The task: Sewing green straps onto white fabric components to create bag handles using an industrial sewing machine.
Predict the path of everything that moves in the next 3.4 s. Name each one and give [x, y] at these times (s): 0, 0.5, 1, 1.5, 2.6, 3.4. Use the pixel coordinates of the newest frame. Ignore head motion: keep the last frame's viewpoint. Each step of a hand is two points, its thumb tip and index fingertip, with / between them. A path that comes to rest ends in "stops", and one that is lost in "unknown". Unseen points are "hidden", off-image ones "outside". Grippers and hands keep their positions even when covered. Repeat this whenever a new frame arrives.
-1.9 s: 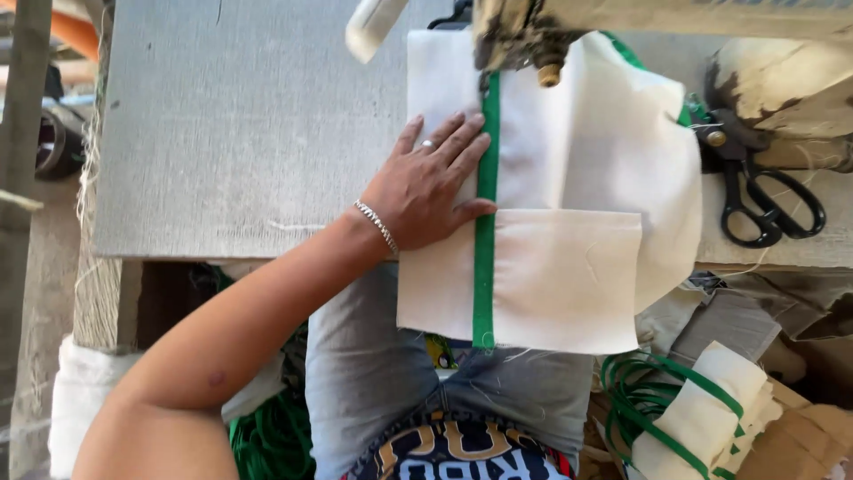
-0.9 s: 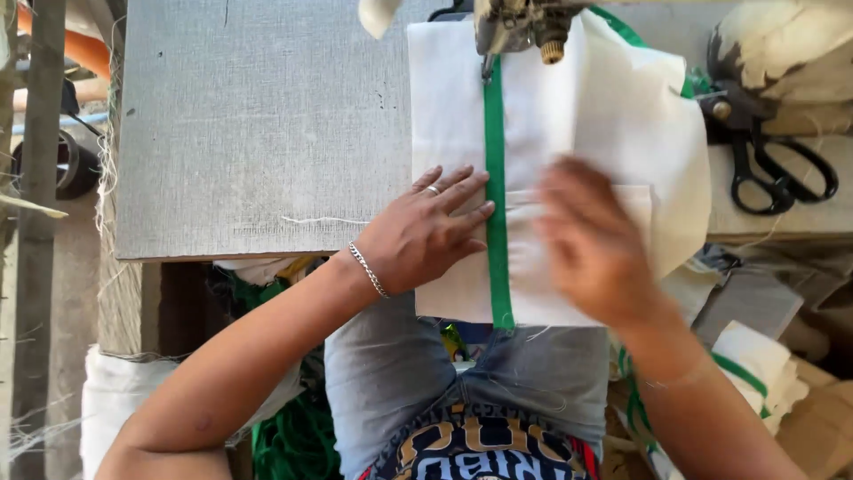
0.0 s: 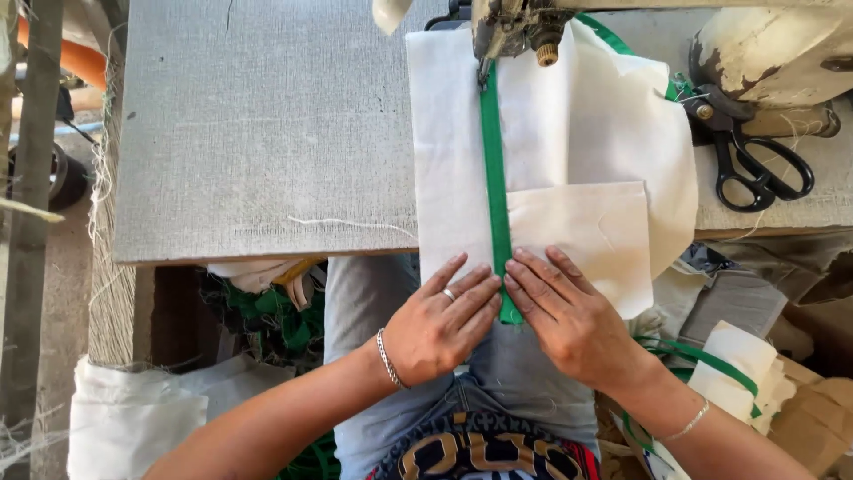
white fabric bag panel with pocket: [549, 179] [545, 158] [546, 132] [546, 101] [593, 60] [578, 44]
green strap: [497, 207] [495, 185] [494, 165] [493, 151] [550, 261] [632, 202]
left hand: [486, 316]/[499, 300] [483, 287]/[496, 275] [477, 267]/[496, 248] [477, 275]/[494, 215] [468, 156]/[481, 102] [427, 68]/[467, 37]
right hand: [525, 308]/[503, 278] [525, 287]/[501, 258] [526, 259]/[499, 234] [500, 259]/[499, 198] [508, 151]/[496, 95] [638, 111]/[642, 103]

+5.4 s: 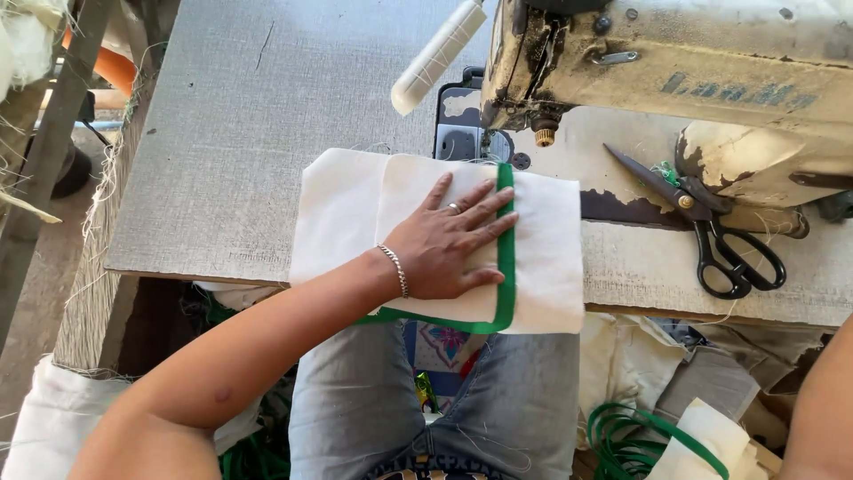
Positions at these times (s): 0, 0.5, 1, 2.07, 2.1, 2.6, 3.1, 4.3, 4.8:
white fabric bag panel with pocket: [437, 244] [500, 251] [463, 239] [528, 245] [528, 246] [511, 241] hidden [543, 255] [543, 255]
green strap: [504, 313] [569, 324] [533, 310] [596, 306] [597, 307] [556, 337] [547, 391] [569, 432] [474, 403]
left hand: [504, 274]/[519, 214] [571, 299]/[592, 237] [534, 281]/[546, 216] [495, 253]/[488, 175] [495, 253]/[488, 175] [492, 383]/[476, 364] [513, 422]/[502, 421] outside/[404, 454] [380, 245]/[365, 247]

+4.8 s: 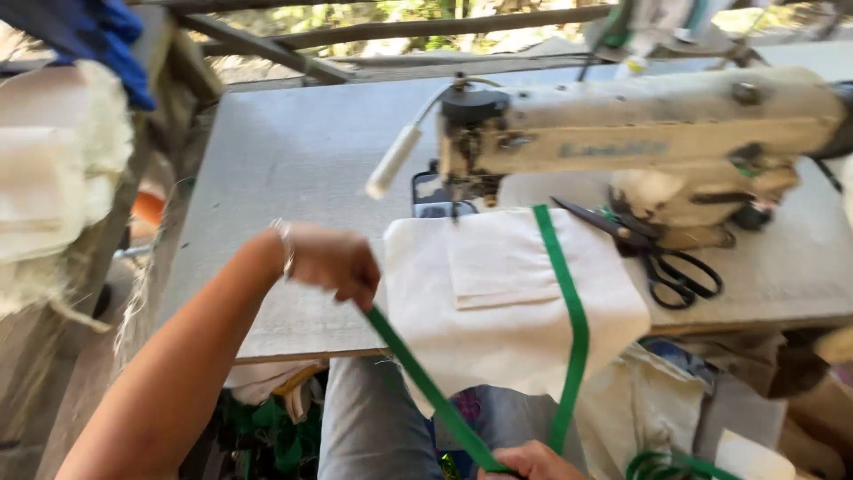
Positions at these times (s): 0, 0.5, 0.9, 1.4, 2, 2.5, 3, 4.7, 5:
green strap: [467, 437] [476, 399] [469, 401] [466, 397] [471, 403] stops
left hand: [365, 307]/[353, 311] [442, 235]/[436, 217] [443, 236]/[433, 231] [457, 294]/[446, 242] [462, 302]/[445, 252] [462, 301]/[451, 249] [462, 298]/[448, 238] stops

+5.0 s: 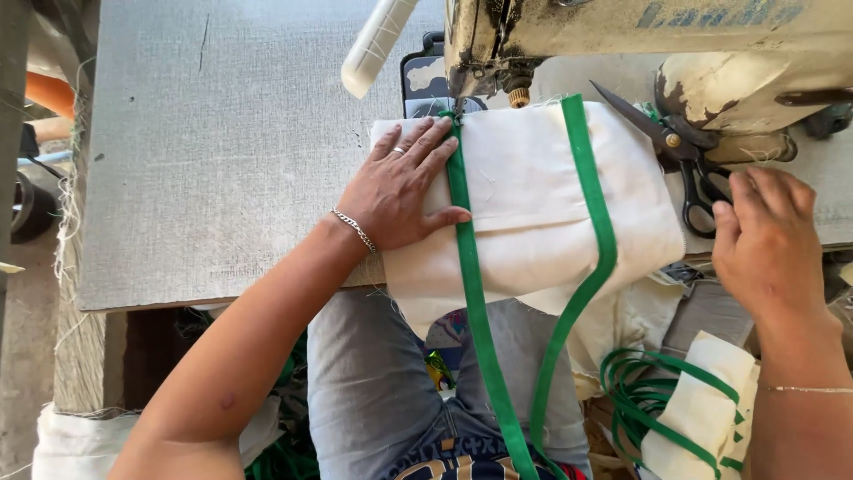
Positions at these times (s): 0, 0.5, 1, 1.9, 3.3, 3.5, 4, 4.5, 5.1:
green strap: [482, 340] [486, 342] [487, 339] [486, 336] [484, 366] [485, 363] [480, 351] [485, 349] [475, 311]
black tailor's scissors: [685, 156] [754, 233] [609, 287] [576, 185] [743, 166] stops
left hand: [471, 213]/[457, 134] [473, 212]/[457, 134] [475, 211]/[459, 133] [476, 212]/[459, 139] [468, 307]/[480, 290] [471, 313]/[479, 301] [461, 311]/[479, 301] [469, 306]/[481, 301] [445, 263]/[468, 239]
right hand: [722, 204]/[728, 176] [721, 259]/[752, 238] [669, 302]/[592, 314] [617, 170]/[573, 213] [529, 273]/[517, 262] [479, 272]/[473, 251] [477, 287]/[476, 260] [483, 295]/[473, 263] [485, 295]/[475, 257]

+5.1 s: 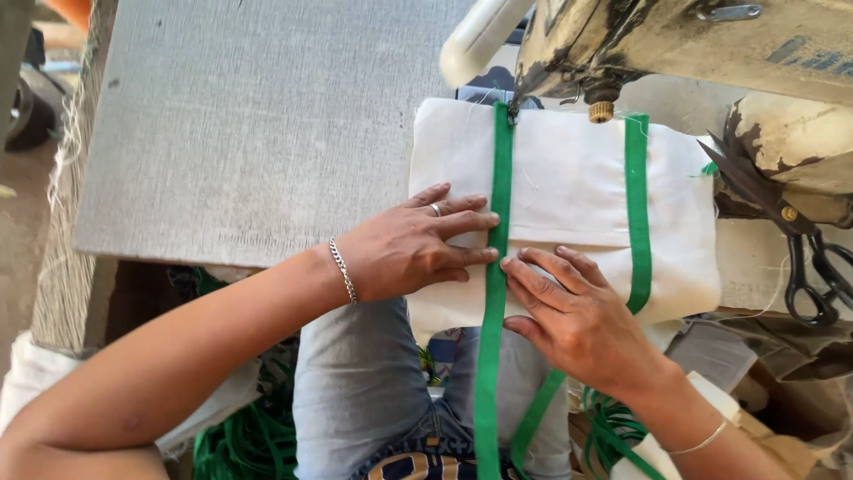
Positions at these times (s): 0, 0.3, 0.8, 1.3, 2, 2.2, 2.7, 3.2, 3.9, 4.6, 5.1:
white fabric bag panel with pocket: [562, 224] [560, 212] [557, 178] [562, 189] [566, 193] [565, 194] [562, 189] [568, 190] [569, 192] [564, 191] [564, 201]
green strap: [490, 333] [495, 314] [495, 281] [489, 291] [495, 296] [495, 293] [493, 291] [487, 326] [497, 328] [498, 324] [497, 310]
left hand: [467, 277]/[496, 256] [461, 256]/[498, 235] [466, 195]/[503, 173] [464, 310]/[503, 253] [492, 285]/[512, 271] [493, 259]/[504, 213] [488, 248]/[505, 195] [478, 391]/[465, 384] [494, 320]/[499, 346] [489, 323]/[486, 340] [489, 391]/[495, 392]
right hand: [505, 318]/[501, 278] [503, 302]/[504, 254] [518, 228]/[517, 191] [501, 247]/[513, 163] [508, 235]/[504, 178] [507, 235]/[502, 178] [503, 222]/[503, 165] [483, 355]/[480, 354] [501, 374]/[495, 384] [517, 338]/[501, 333] [514, 348]/[509, 343]

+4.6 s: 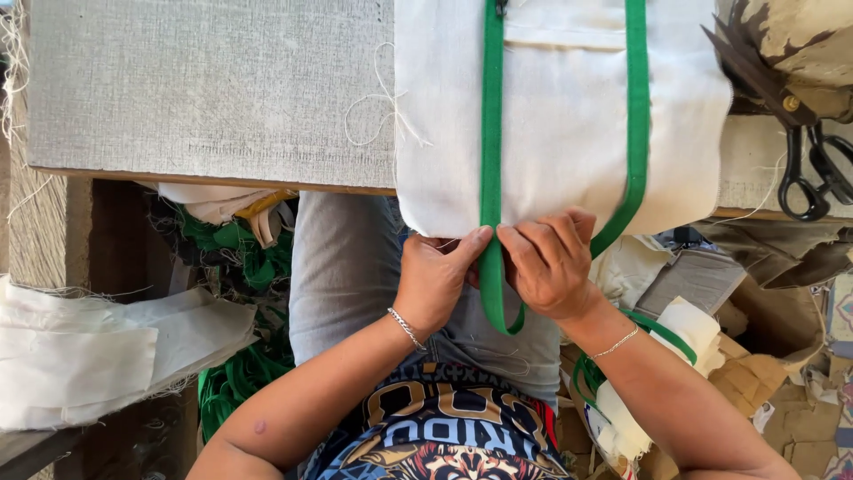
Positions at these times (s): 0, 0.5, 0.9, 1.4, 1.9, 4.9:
white fabric bag panel with pocket: [560, 80] [560, 87] [567, 87] [555, 69] [553, 34] [426, 111]
green strap: [490, 227] [490, 207] [493, 190] [487, 167] [491, 125] [501, 88]
left hand: [482, 232]/[479, 252] [483, 292]/[489, 296] [464, 177]/[492, 149] [448, 169]/[488, 151] [451, 123]/[492, 99] [483, 104]/[503, 47]
right hand: [510, 229]/[494, 228] [507, 244]/[502, 242] [505, 238]/[494, 229] [498, 203]/[488, 199] [496, 144]/[491, 143] unknown

